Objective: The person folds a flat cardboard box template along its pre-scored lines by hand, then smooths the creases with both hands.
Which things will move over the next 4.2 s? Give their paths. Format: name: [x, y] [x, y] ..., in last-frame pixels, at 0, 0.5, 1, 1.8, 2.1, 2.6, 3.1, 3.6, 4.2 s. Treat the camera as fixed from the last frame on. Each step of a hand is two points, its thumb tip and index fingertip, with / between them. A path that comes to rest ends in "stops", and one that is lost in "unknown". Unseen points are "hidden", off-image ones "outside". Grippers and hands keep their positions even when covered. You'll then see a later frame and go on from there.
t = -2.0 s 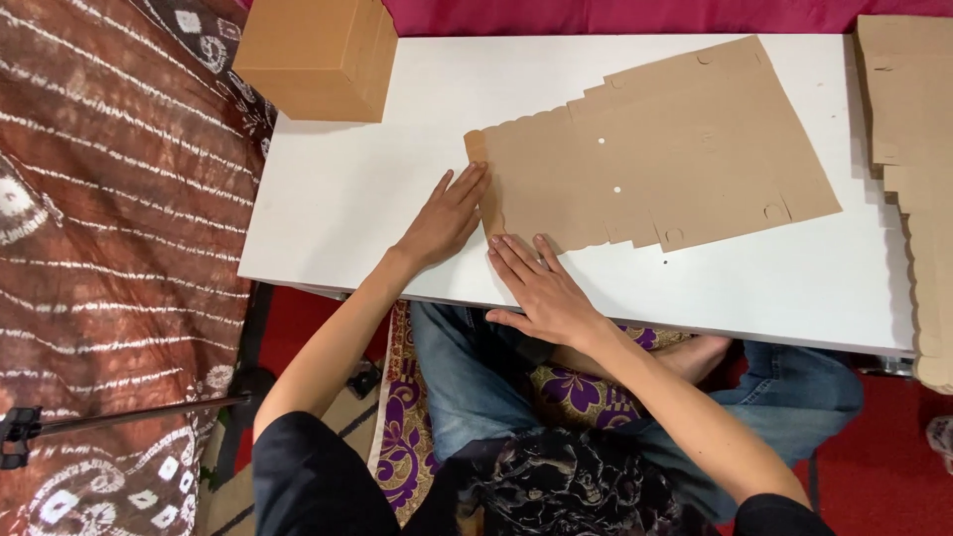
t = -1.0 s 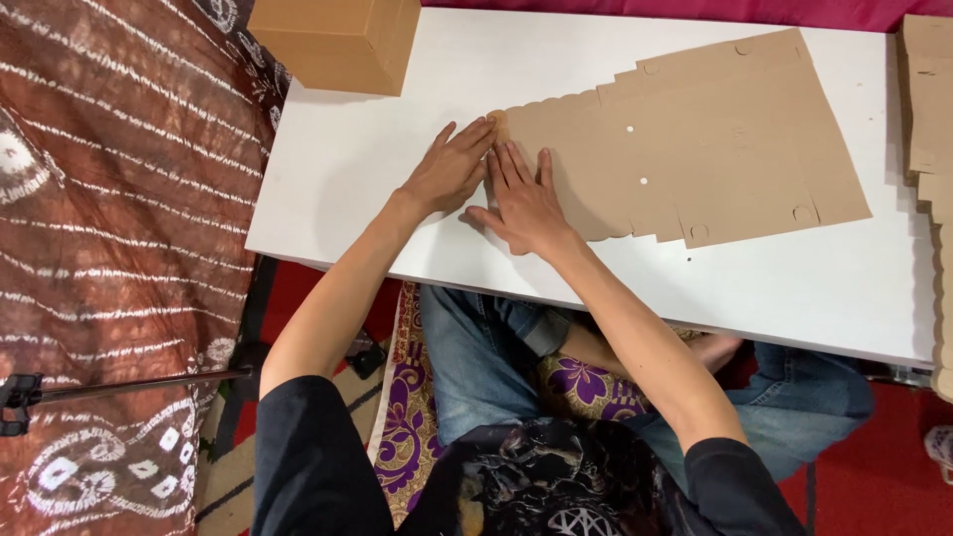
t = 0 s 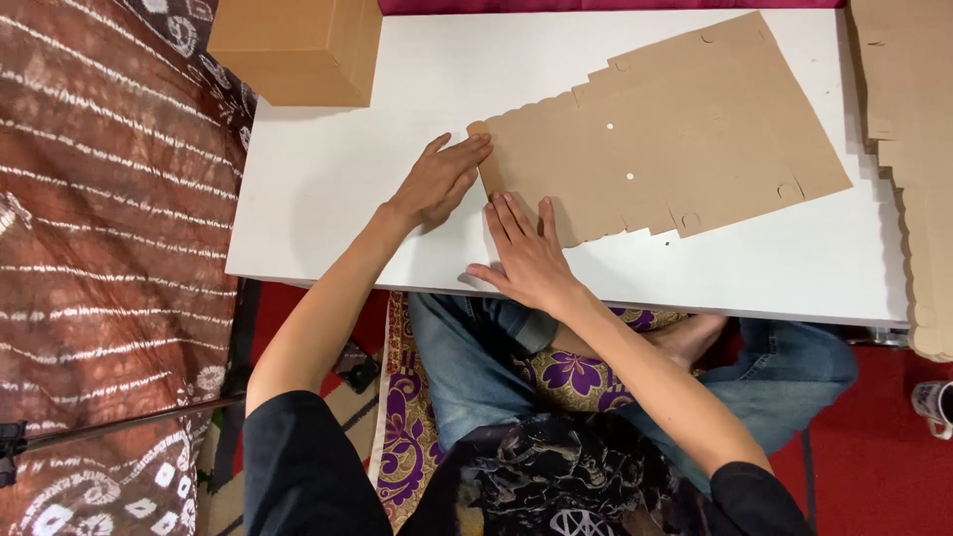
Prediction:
left hand: [474, 171]/[492, 147] [469, 159]/[488, 141] [495, 218]/[503, 173] [481, 191]/[489, 151] [476, 174]/[487, 145] [474, 168]/[484, 140] [473, 171]/[483, 135] [483, 186]/[486, 147] [487, 245]/[507, 211]
right hand: [466, 267]/[486, 206] [458, 256]/[478, 191] [486, 323]/[494, 250] [493, 321]/[493, 250] [471, 294]/[489, 234] [446, 221]/[476, 164] [468, 292]/[486, 222] [486, 336]/[497, 264] [488, 332]/[497, 263]

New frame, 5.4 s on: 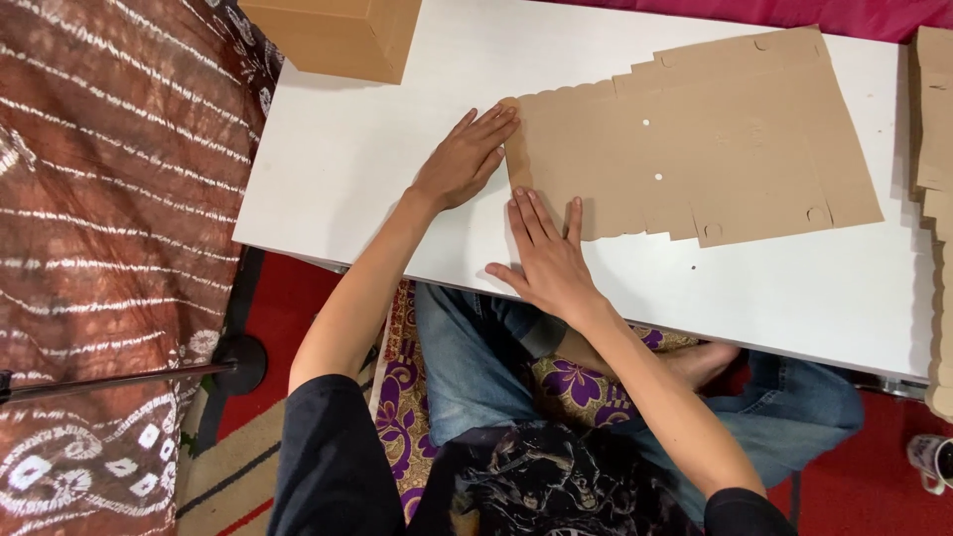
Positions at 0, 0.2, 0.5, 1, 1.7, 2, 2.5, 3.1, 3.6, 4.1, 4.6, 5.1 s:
flat brown cardboard box template: [697, 144] [704, 141] [711, 144] [714, 146] [708, 145] [709, 144] [707, 146] [716, 150] stops
left hand: [504, 148]/[520, 122] [505, 148]/[522, 121] [519, 207]/[536, 172] [516, 167]/[530, 133] [514, 118]/[527, 116] [513, 121]/[528, 119] [509, 133]/[523, 120] [510, 224]/[534, 190] [510, 148]/[526, 122] [517, 109]/[529, 96] [517, 120]/[529, 106] [530, 168]/[533, 135]
right hand: [483, 265]/[508, 202] [495, 296]/[516, 230] [499, 294]/[520, 234] [499, 294]/[521, 235] [469, 181]/[497, 128] [474, 216]/[504, 159] [492, 301]/[515, 237] [495, 303]/[518, 240] [496, 302]/[519, 240] [479, 209]/[507, 161] [476, 218]/[510, 164] [494, 311]/[519, 246]

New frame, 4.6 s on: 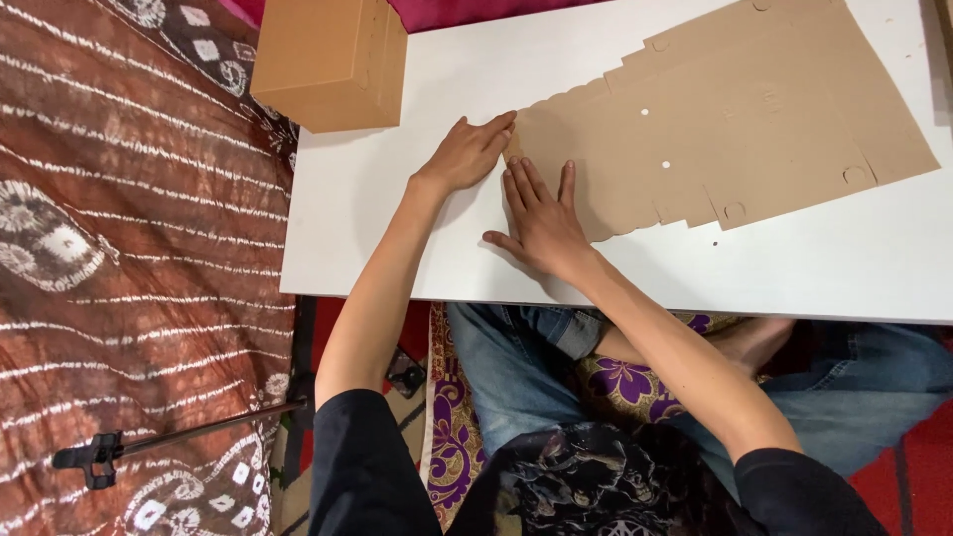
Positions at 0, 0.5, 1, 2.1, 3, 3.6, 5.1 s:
left hand: [504, 131]/[516, 115] [523, 174]/[524, 142] [515, 226]/[532, 182] [511, 190]/[518, 150] [504, 172]/[517, 136] [510, 230]/[532, 192] [514, 212]/[527, 175]
right hand: [480, 232]/[505, 174] [512, 318]/[526, 250] [513, 316]/[527, 251] [515, 305]/[523, 243] [516, 304]/[524, 244] [516, 304]/[525, 244] [521, 312]/[533, 257]

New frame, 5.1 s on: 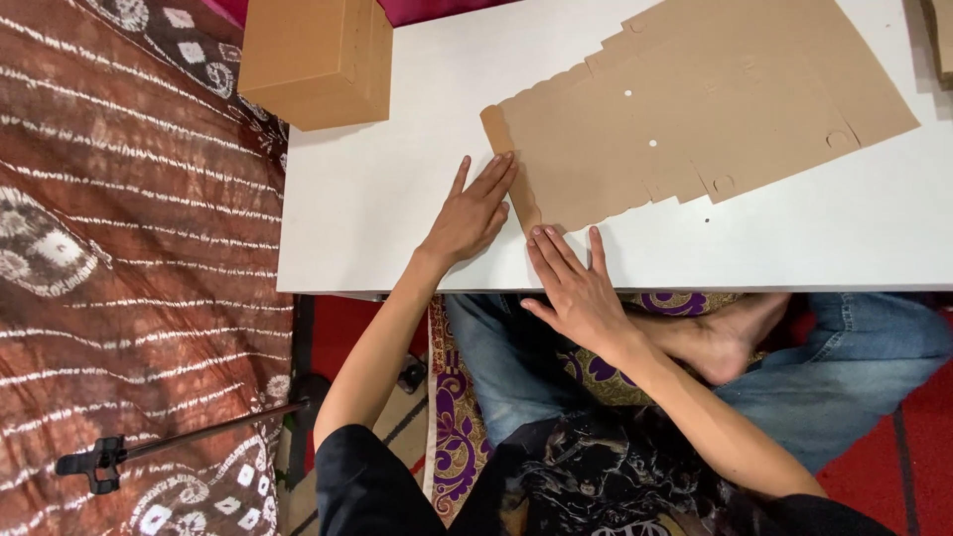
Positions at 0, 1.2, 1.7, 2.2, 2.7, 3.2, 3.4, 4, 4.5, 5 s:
flat brown cardboard box template: [694, 103] [685, 102] [690, 106] [673, 110] [658, 115] [654, 116] [652, 120] [648, 120] [667, 121] [664, 115]
left hand: [507, 202]/[518, 165] [480, 137]/[501, 128] [502, 156]/[503, 118] [513, 139]/[507, 100] [497, 138]/[494, 99] [457, 187]/[480, 161] [484, 207]/[487, 186] [481, 202]/[479, 193] [483, 199]/[478, 184] [477, 196]/[479, 182]
right hand: [519, 300]/[528, 245] [470, 208]/[491, 144] [502, 310]/[521, 240] [486, 274]/[490, 219] [490, 273]/[488, 222] [492, 268]/[484, 220] [493, 269]/[486, 221] [493, 270]/[489, 228] [497, 267]/[498, 223] [483, 256]/[488, 211]

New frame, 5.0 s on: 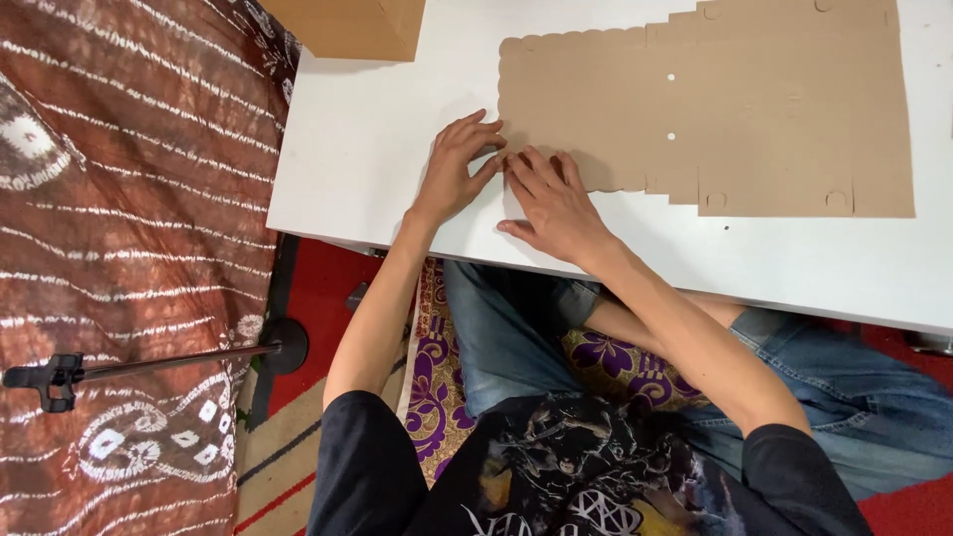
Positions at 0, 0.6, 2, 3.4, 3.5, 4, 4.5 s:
flat brown cardboard box template: [715, 109] [707, 104] [683, 110] [686, 110] [686, 109] [685, 104] [698, 102]
right hand: [497, 224]/[509, 178] [506, 216]/[506, 170] [510, 206]/[508, 168] [531, 161]/[538, 137] [532, 150]/[546, 128] [528, 141]/[528, 145] [564, 207]/[596, 149]

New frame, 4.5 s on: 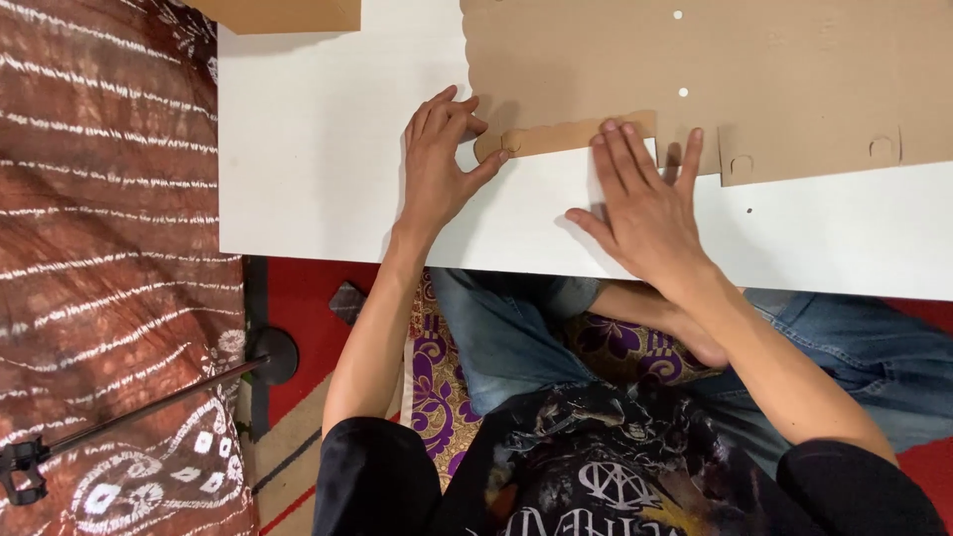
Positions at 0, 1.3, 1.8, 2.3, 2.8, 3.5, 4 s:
flat brown cardboard box template: [722, 71] [755, 62] [759, 62] [758, 68] [767, 66] [773, 65] [767, 43]
left hand: [504, 152]/[482, 133] [529, 194]/[528, 142] [547, 198]/[531, 142] [559, 202]/[563, 143] [554, 213]/[565, 145] [573, 210]/[573, 147] [572, 204]/[568, 138]
right hand: [565, 212]/[596, 135] [529, 215]/[542, 144] [564, 201]/[613, 135] [561, 200]/[608, 138] [544, 217]/[570, 150] [595, 206]/[641, 142] [556, 219]/[576, 144]

